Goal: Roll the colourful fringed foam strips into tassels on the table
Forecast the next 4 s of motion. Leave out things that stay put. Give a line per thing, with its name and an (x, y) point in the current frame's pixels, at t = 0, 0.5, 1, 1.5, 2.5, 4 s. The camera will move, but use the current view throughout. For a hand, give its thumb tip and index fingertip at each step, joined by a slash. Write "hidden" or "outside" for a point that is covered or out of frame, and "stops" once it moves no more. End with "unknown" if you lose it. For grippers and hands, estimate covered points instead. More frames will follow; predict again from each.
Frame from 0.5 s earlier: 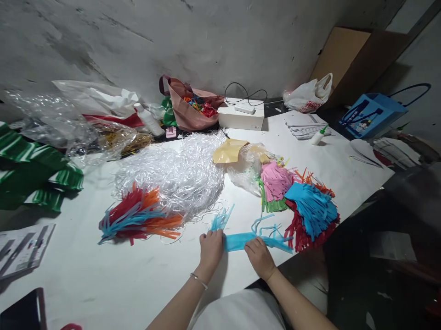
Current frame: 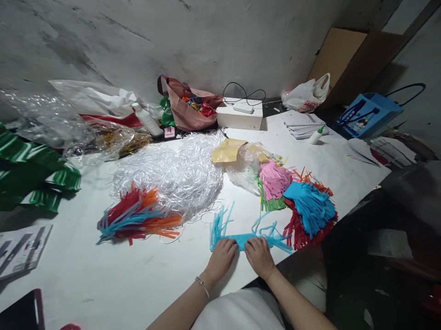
left hand: (232, 251)/(239, 248) (227, 237)/(227, 242) (226, 236)/(227, 239) (231, 242)/(234, 244) (226, 235)/(227, 238) (227, 236)/(228, 239)
right hand: (247, 249)/(244, 246) (249, 234)/(251, 238) (243, 242)/(240, 242) (240, 242)/(239, 242) (253, 235)/(252, 238) (251, 236)/(250, 238)

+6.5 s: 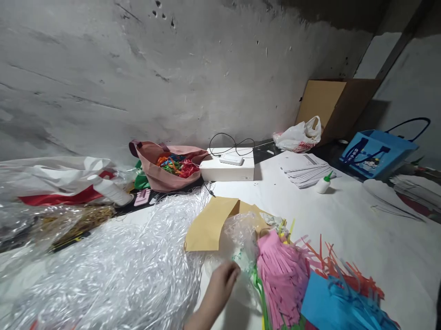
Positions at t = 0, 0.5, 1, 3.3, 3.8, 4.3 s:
stack of pink fringed strips: (283, 273) (283, 273) (283, 273) (283, 273) (283, 273) (278, 263)
left hand: (240, 272)/(243, 277) (235, 250)/(237, 252) outside outside unknown

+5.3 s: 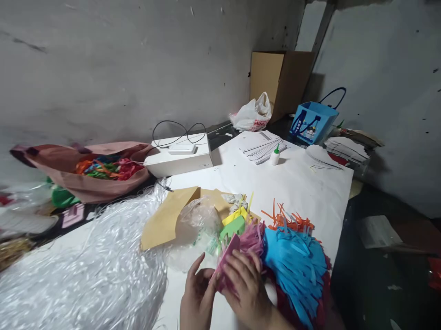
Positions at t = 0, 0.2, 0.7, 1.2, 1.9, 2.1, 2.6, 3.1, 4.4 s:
stack of pink fringed strips: (240, 254) (232, 275) (231, 307) outside outside outside outside outside outside
left hand: (215, 274)/(203, 257) (206, 294)/(195, 277) outside/(195, 328) outside outside outside outside outside outside
right hand: (227, 286)/(224, 270) (241, 289)/(241, 280) (262, 312)/(265, 286) outside outside outside outside outside outside

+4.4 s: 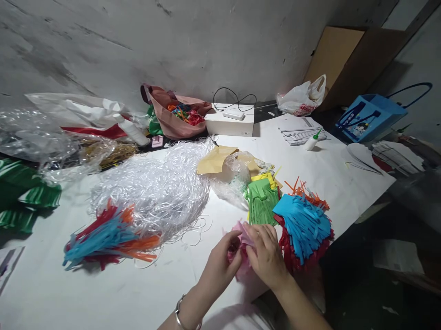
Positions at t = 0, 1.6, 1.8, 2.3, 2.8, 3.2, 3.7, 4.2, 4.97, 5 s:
stack of pink fringed strips: (243, 244) (295, 200) (298, 203) stops
pink fringed strip: hidden (261, 271) (268, 276) (210, 289) (191, 324) (189, 317) (181, 275) (202, 262) (207, 267) (207, 267)
left hand: (241, 250)/(243, 236) (283, 188)/(275, 185) (285, 273)/(284, 236) (182, 292)/(195, 275) outside/(198, 311) (178, 305)/(196, 292) (158, 252)/(171, 244) (183, 298)/(202, 287) (195, 273)/(198, 276) (196, 270)/(198, 275)
right hand: (251, 240)/(242, 228) (281, 287)/(273, 284) (283, 278)/(272, 274) outside/(215, 326) outside outside/(182, 320) (201, 310)/(189, 294) (211, 281)/(203, 271) (214, 280)/(213, 284) (215, 278)/(214, 282)

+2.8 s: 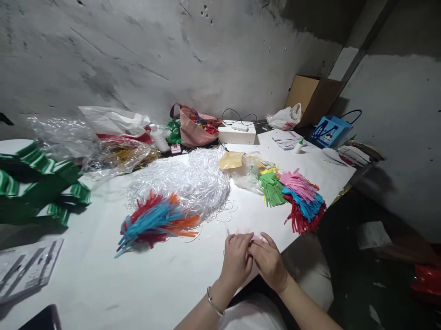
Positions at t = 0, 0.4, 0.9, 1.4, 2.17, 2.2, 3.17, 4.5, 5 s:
pink fringed strip: (254, 239) (245, 249) (236, 220) (237, 229) (241, 232) (241, 232) (242, 229) (242, 231) (230, 223)
left hand: (245, 254)/(254, 236) (232, 249)/(242, 240) (212, 214)/(219, 208) (229, 253)/(243, 242) (234, 235)/(236, 240) (235, 233)/(235, 239) (234, 224)/(234, 229) (223, 223)/(224, 223) (204, 212)/(207, 213)
right hand: (255, 252)/(245, 249) (256, 254)/(244, 244) (259, 229)/(249, 222) (246, 243)/(238, 236) (250, 238)/(249, 243) (250, 237)/(249, 242) (242, 241)/(242, 238) unknown

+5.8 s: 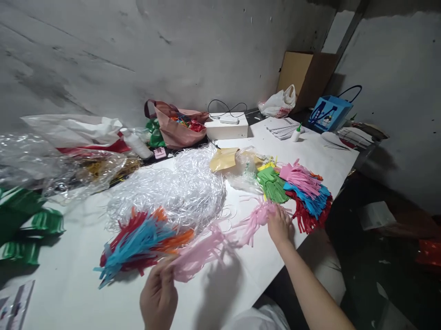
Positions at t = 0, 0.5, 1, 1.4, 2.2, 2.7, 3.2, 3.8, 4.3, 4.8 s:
pink fringed strip: (196, 255) (220, 267) (235, 265) (239, 255) (233, 265) (218, 284) (228, 279) (227, 270) (226, 269) (219, 274)
left hand: (169, 268)/(174, 262) (213, 275)/(218, 275) (237, 269)/(228, 244) (220, 261)/(229, 253) (225, 311)/(245, 286) (193, 308)/(199, 291) (222, 300)/(232, 291) (215, 268)/(215, 277) (216, 266)/(216, 273) (201, 273)/(203, 260)
right hand: (272, 219)/(268, 214) (232, 268)/(225, 244) (243, 262)/(229, 254) (260, 248)/(246, 242) (239, 288)/(228, 276) (239, 288)/(231, 280) (240, 289)/(232, 282) (234, 259)/(238, 267) (237, 268)/(231, 267) (233, 275)/(229, 278)

